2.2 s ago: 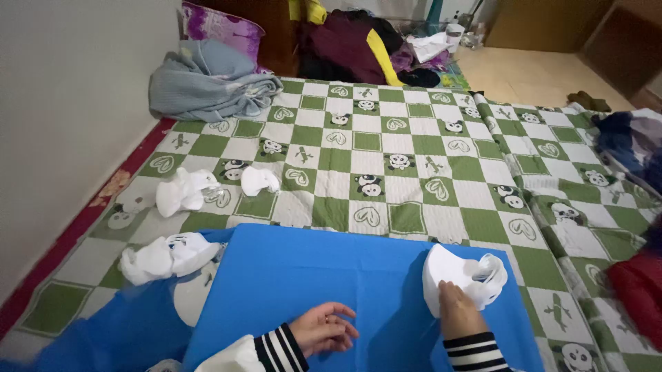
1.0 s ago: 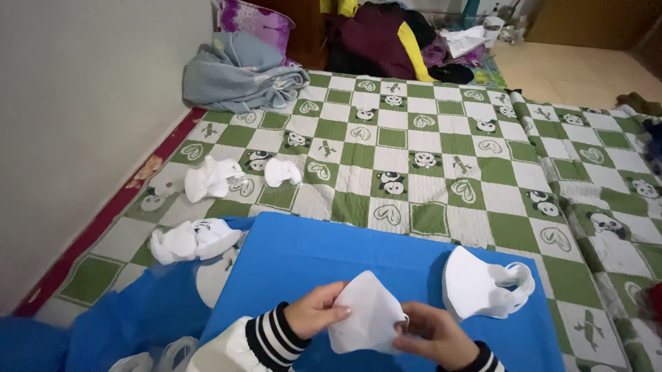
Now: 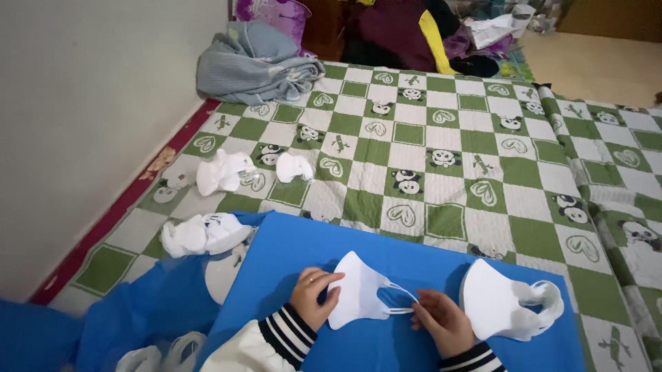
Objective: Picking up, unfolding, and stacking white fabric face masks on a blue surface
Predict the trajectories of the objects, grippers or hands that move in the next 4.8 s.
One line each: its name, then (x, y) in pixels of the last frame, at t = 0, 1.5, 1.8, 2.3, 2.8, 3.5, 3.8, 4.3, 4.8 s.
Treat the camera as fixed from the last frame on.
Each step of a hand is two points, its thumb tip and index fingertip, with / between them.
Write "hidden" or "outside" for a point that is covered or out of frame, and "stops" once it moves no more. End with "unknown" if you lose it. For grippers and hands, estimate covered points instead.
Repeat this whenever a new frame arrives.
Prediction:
white fabric face mask: (491, 301) (491, 301) (490, 300) (495, 299) (464, 308) (390, 302) (357, 294) (358, 300) (358, 291)
left hand: (339, 286)/(342, 275) (334, 279)/(340, 276) (333, 280)/(340, 277) (339, 295)/(345, 280) (440, 311)/(422, 258) (358, 304)/(375, 287) (329, 303)/(337, 293) (332, 294)/(333, 288) (345, 294)/(332, 281)
right hand: (416, 307)/(415, 293) (492, 338)/(501, 281) (511, 334)/(503, 298) (519, 312)/(513, 298) (478, 348)/(466, 326) (470, 338)/(464, 318) (415, 319)/(407, 295) (416, 311)/(410, 286) (410, 313)/(405, 291)

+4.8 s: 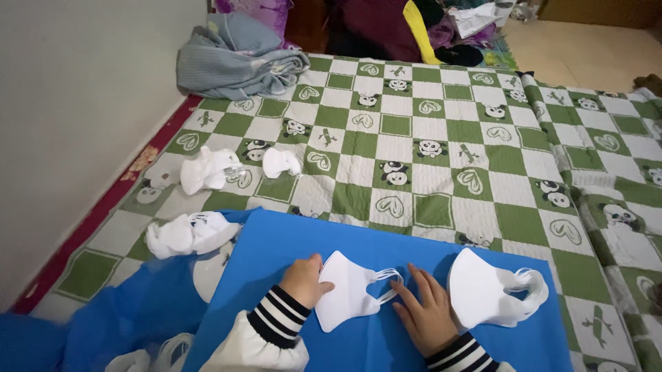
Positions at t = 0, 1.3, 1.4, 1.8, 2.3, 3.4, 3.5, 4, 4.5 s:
white fabric face mask: (477, 288) (402, 304) (400, 303) (353, 288) (341, 271) hidden hidden hidden hidden
white fabric face mask: hidden (477, 279) (477, 279) (481, 283) (376, 319) (338, 291) stops
left hand: (333, 287)/(319, 275) (382, 310)/(390, 279) (378, 304)/(390, 279) (334, 291)/(336, 273) (354, 311)/(358, 301) (316, 291)/(322, 273) (317, 294)/(319, 273) (313, 288)/(315, 280) (322, 277)/(314, 279)
right hand: (397, 304)/(392, 282) (439, 311)/(429, 304) (438, 311)/(428, 302) (448, 302)/(444, 275) (437, 315)/(425, 276) (387, 321)/(388, 306) (389, 318)/(391, 307) (404, 314)/(398, 288) (458, 338)/(477, 279)

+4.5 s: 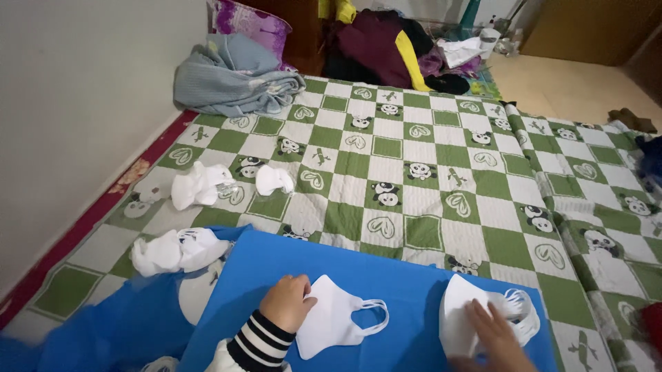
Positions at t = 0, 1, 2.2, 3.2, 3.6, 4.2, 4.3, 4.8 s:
white fabric face mask: (465, 312) (455, 316) (325, 314) (330, 309) (324, 309) stops
white fabric face mask: hidden hidden (468, 308) (468, 308) (468, 308) (466, 305) (467, 305) (461, 328)
left hand: (315, 298)/(306, 300) (438, 315)/(431, 334) (305, 324)/(308, 311) (315, 323)/(310, 318) (315, 324)/(309, 308) (312, 317)/(306, 304) (310, 314)/(306, 303) (311, 322)/(311, 304)
right hand: (449, 362)/(467, 301) (434, 347)/(430, 330) (393, 317)/(388, 311) (392, 301)/(390, 298) (417, 341)/(412, 323) (454, 351)/(463, 322) (455, 354)/(463, 324) (462, 370)/(457, 345)

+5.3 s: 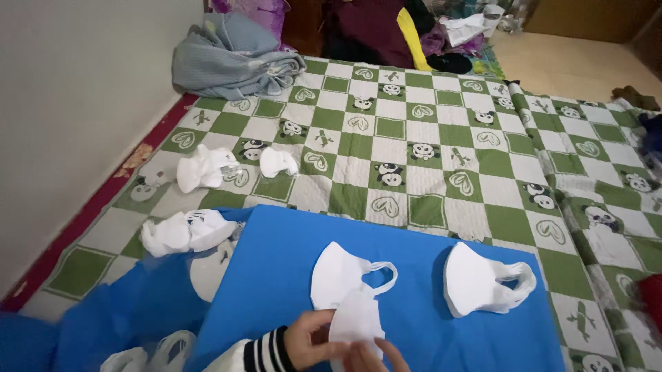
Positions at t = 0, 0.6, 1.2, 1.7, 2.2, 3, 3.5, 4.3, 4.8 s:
white fabric face mask: (356, 325) (346, 313) (339, 280) stops
white fabric face mask: (473, 280) (473, 280) (473, 280) (473, 280) (473, 280) (473, 280) (474, 281) (360, 325) (335, 337)
left hand: (348, 339)/(358, 321) (327, 313)/(331, 307) (320, 288)/(318, 274) (324, 293)/(320, 275) (326, 293)/(320, 275) (338, 312)/(324, 271) (338, 312)/(328, 278) (319, 311)/(359, 304) (331, 333)/(348, 319)
right hand: outside/(342, 358) (390, 322)/(381, 290) (396, 269)/(395, 263) (393, 271)/(396, 263) (393, 271)/(397, 265) (454, 299)/(445, 281) (479, 320)/(471, 295) (372, 355)/(366, 328) (365, 354)/(381, 296)

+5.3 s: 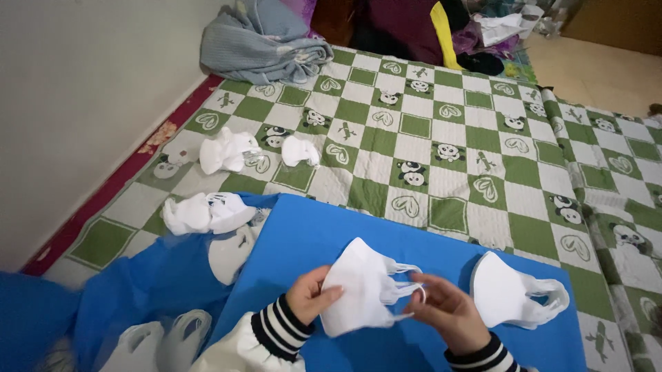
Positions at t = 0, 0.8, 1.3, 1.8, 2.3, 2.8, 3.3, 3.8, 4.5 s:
white fabric face mask: (357, 292) (364, 275) (364, 275) (364, 274) (367, 274) (367, 274) (367, 274) (367, 274) hidden
white fabric face mask: (501, 290) (501, 290) (501, 290) (501, 290) (501, 290) (497, 287) (488, 285) (386, 322) (361, 279)
left hand: (342, 289)/(349, 276) (347, 285)/(342, 260) (348, 287)/(344, 266) (345, 290)/(344, 267) (345, 286)/(344, 268) (344, 283)/(344, 270) (343, 280)/(344, 266) (362, 317)/(367, 297) (337, 273)/(337, 265)
right hand: (414, 306)/(411, 276) (422, 275)/(420, 269) (423, 274)/(422, 266) (420, 272)/(419, 264) (487, 277)/(487, 265) (508, 271)/(513, 265) (509, 279)/(513, 277) (395, 304)/(395, 298) (422, 277)/(420, 265)

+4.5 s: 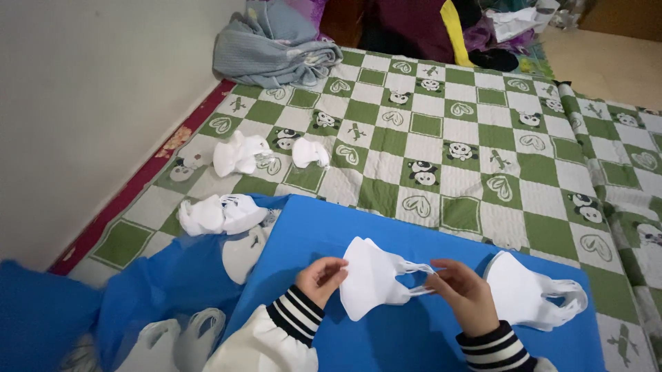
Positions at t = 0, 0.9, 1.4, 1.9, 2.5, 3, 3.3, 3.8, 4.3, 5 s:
white fabric face mask: (369, 279) (372, 273) (373, 273) (374, 273) (379, 266) (379, 266) (379, 266) (379, 266) (379, 266) hidden
white fabric face mask: (515, 290) (515, 290) (515, 290) (515, 290) (515, 290) (512, 288) (523, 286) (422, 299) (384, 304) (376, 281)
left hand: (346, 272)/(346, 265) (351, 277)/(351, 265) (352, 278)/(350, 267) (353, 281)/(351, 267) (352, 280)/(352, 268) (352, 279)/(351, 270) (350, 277)/(351, 269) (350, 285)/(356, 270) (361, 307)/(363, 288) (356, 294)/(354, 270)
right hand: (431, 277)/(430, 265) (429, 271)/(430, 264) (429, 270)/(429, 266) (429, 270)/(429, 263) (506, 265)/(508, 254) (520, 280)/(527, 269) (536, 271)/(541, 267) (432, 294)/(439, 291) (398, 301)/(400, 287) (433, 275)/(435, 262)

